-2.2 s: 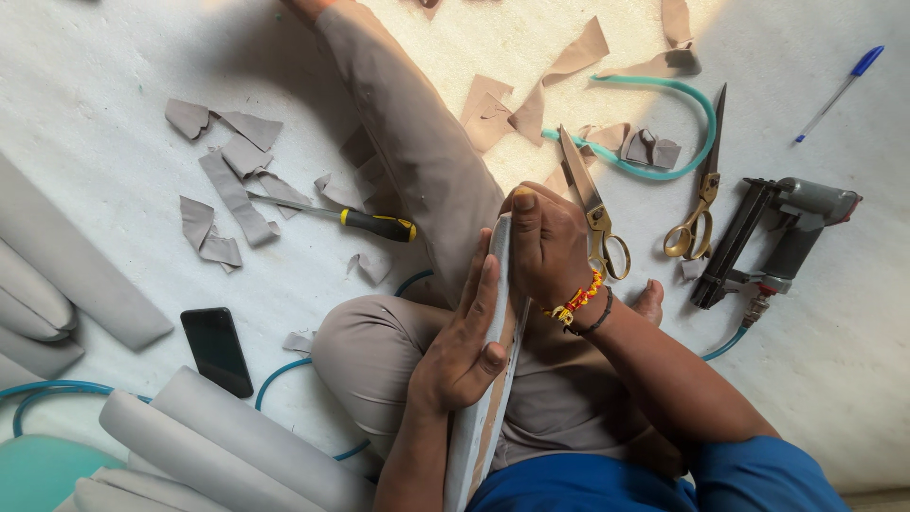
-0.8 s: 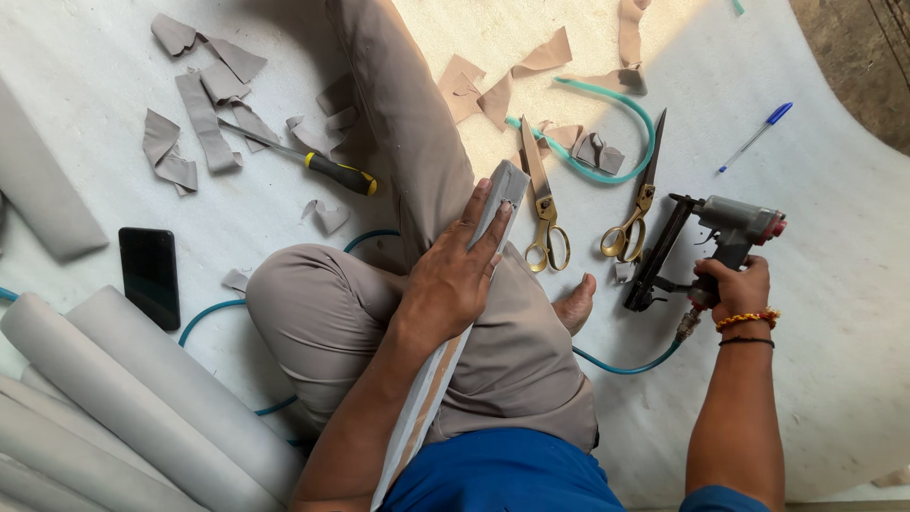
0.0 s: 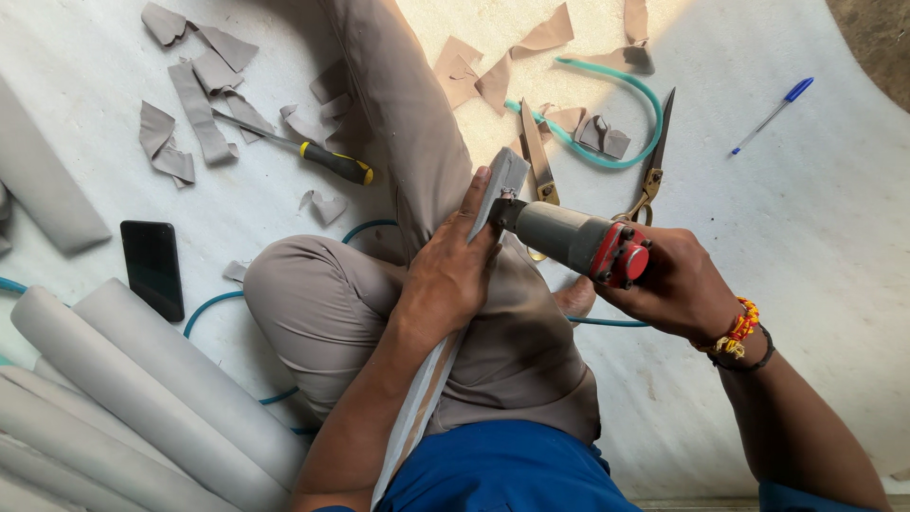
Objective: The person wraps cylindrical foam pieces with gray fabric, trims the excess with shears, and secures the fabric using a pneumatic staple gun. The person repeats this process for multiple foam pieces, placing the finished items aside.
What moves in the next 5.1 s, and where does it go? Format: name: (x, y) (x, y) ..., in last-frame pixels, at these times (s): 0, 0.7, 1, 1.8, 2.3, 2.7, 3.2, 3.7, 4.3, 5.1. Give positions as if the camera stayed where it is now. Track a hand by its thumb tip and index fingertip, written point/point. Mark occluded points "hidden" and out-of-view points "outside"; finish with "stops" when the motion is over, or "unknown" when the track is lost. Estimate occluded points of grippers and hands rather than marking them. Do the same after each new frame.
gray fabric-wrapped padded board: (444, 334) (443, 329) (443, 327) (438, 330) (446, 316) (448, 316) (446, 297) (450, 282) (460, 273) (458, 268)
pneumatic staple gun: (583, 245) (572, 252) (588, 236) (554, 269) (558, 267) (537, 292) (553, 276) (530, 284) (541, 289) (534, 261)
left hand: (488, 243)/(508, 199) (485, 245)/(507, 218) (482, 250)/(515, 216) (457, 294)/(440, 219) (450, 292)/(476, 233) (461, 283)/(479, 242) (465, 251)/(444, 179) (442, 258)/(433, 192) (461, 264)/(456, 210) (464, 266)/(479, 220)
right hand: (599, 284)/(600, 251) (592, 299)/(597, 274) (601, 284)/(609, 266) (577, 308)/(578, 260) (576, 314)/(578, 262) (561, 330)/(559, 286) (571, 324)/(573, 284) (564, 315)/(554, 266) (572, 317)/(564, 272) (555, 305)/(552, 262)

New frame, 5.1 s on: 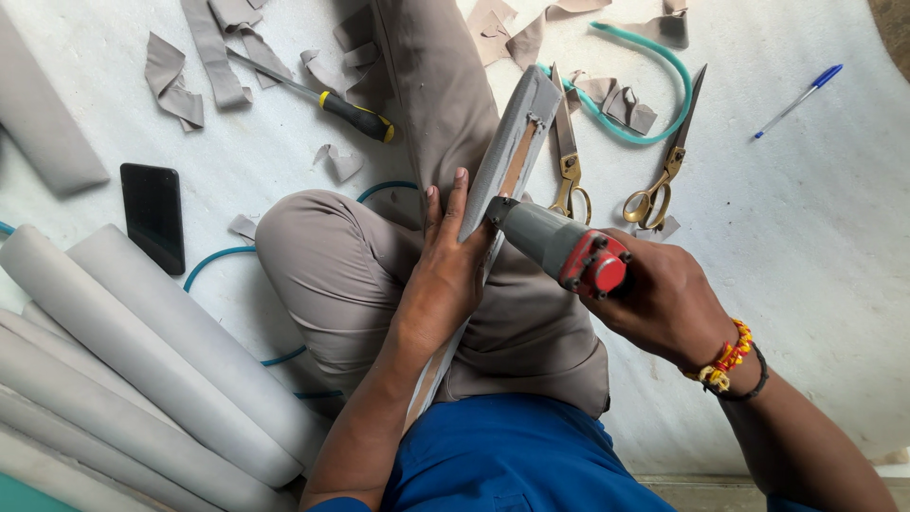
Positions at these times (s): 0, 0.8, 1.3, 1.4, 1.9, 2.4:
pneumatic staple gun: (560, 246) (562, 273) (558, 271) (558, 271) (557, 265) (590, 240)
left hand: (485, 247)/(507, 199) (481, 273)/(458, 186) (471, 268)/(477, 209) (464, 266)/(482, 208) (473, 263)/(497, 217) (478, 273)/(481, 213)
right hand: (584, 292)/(585, 248) (581, 310)/(587, 258) (588, 303)/(587, 260) (585, 303)/(586, 260) (582, 317)/(582, 275) (593, 297)/(599, 263)

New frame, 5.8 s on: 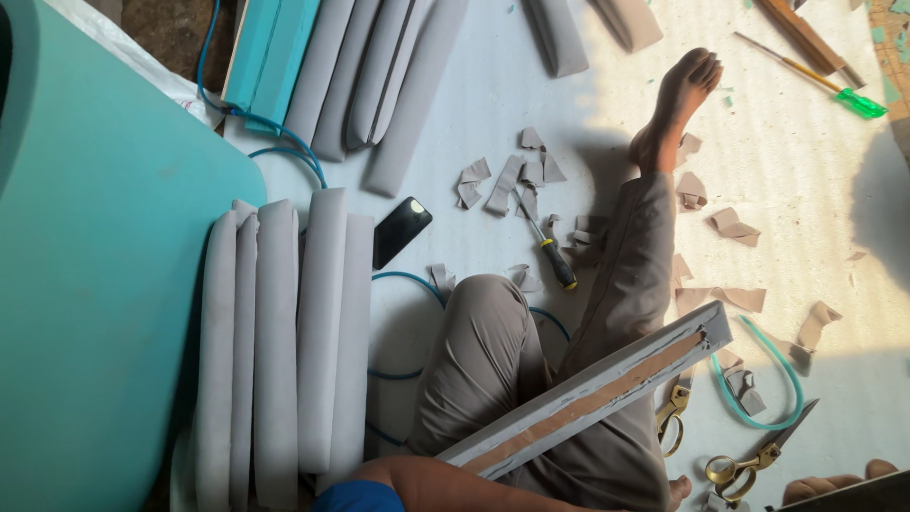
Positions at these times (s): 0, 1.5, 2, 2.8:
gray fabric-wrapped padded board: (583, 401) (602, 411) (748, 389) (714, 294)
pneumatic staple gun: (853, 498) outside outside hidden
left hand: outside (533, 443)/(552, 391) (597, 450)/(607, 408) (418, 366)/(395, 338)
right hand: (853, 472)/(827, 472) outside (764, 405)/(730, 392) (637, 139)/(658, 131)

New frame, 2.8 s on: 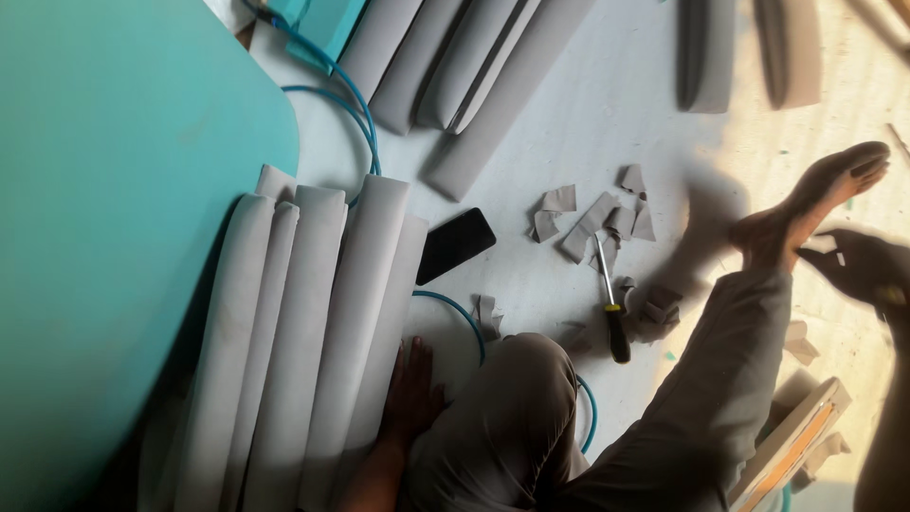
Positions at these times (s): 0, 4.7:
left hand: (441, 386)/(425, 347) (432, 297)/(409, 272)
right hand: (784, 247)/(807, 243) (684, 102)/(695, 84)

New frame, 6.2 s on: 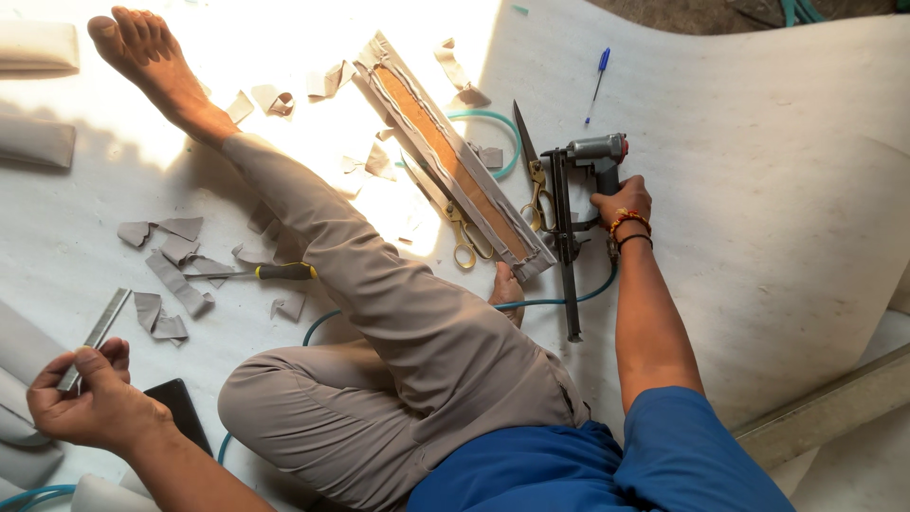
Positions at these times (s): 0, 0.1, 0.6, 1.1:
pneumatic staple gun: (583, 199) (586, 197) (600, 168) (546, 221)
strip of metal staples: (95, 338) (94, 318) (450, 230) (492, 234)
left hand: (89, 356)/(68, 362) (97, 341)/(80, 344) (420, 274)/(409, 260) (488, 275)/(489, 258)
right hand: (593, 200)/(622, 188) (601, 199)/(629, 186) (619, 181)/(608, 162) (574, 233)/(551, 215)

